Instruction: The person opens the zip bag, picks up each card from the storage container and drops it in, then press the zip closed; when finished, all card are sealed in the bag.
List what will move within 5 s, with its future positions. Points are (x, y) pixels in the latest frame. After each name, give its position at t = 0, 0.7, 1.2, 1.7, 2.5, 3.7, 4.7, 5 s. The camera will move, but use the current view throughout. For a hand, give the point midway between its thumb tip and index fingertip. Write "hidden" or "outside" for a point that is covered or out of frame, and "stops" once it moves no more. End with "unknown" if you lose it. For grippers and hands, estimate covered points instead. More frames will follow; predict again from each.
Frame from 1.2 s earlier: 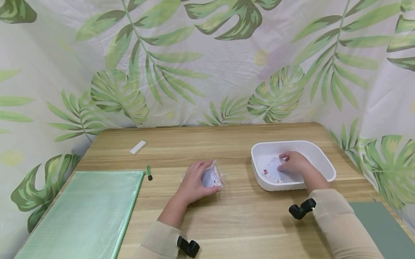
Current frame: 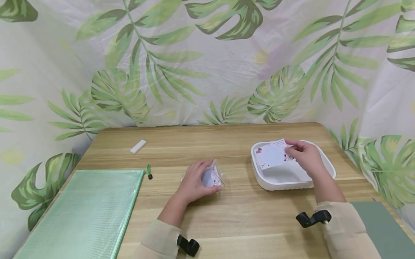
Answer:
clear zip bag: (209, 177) (208, 177) (209, 177) (208, 177) (209, 177) (210, 172) (218, 177) (218, 175)
white floral card: (272, 155) (237, 164) (235, 165) (232, 167) (217, 174) (209, 175) (221, 180) (221, 178)
left hand: (209, 173) (209, 172) (209, 172) (209, 172) (210, 172) (207, 168) (198, 157) (197, 157)
right hand: (277, 144) (244, 155) (240, 159) (238, 160) (219, 165) (213, 170) (218, 152) (217, 151)

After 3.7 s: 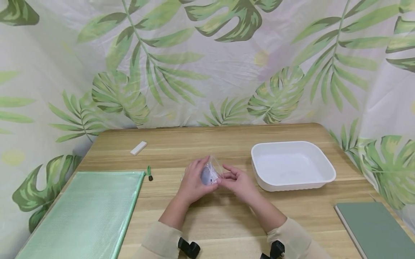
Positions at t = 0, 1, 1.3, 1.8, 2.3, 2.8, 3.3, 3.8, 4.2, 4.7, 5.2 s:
clear zip bag: (210, 173) (218, 178) (218, 176) (218, 177) (218, 178) (217, 178) (217, 178) (217, 178) (214, 176) (212, 181) (212, 185)
white floral card: (209, 176) (220, 181) (220, 179) (220, 179) (220, 180) (219, 180) (219, 180) (219, 181) (216, 178) (214, 184) (214, 188)
left hand: (207, 169) (198, 158) (197, 158) (199, 159) (198, 160) (195, 160) (195, 161) (195, 161) (190, 158) (190, 160) (192, 165)
right hand: (213, 171) (218, 153) (217, 152) (205, 159) (201, 161) (212, 162) (221, 162) (224, 161) (217, 158) (211, 158) (212, 164)

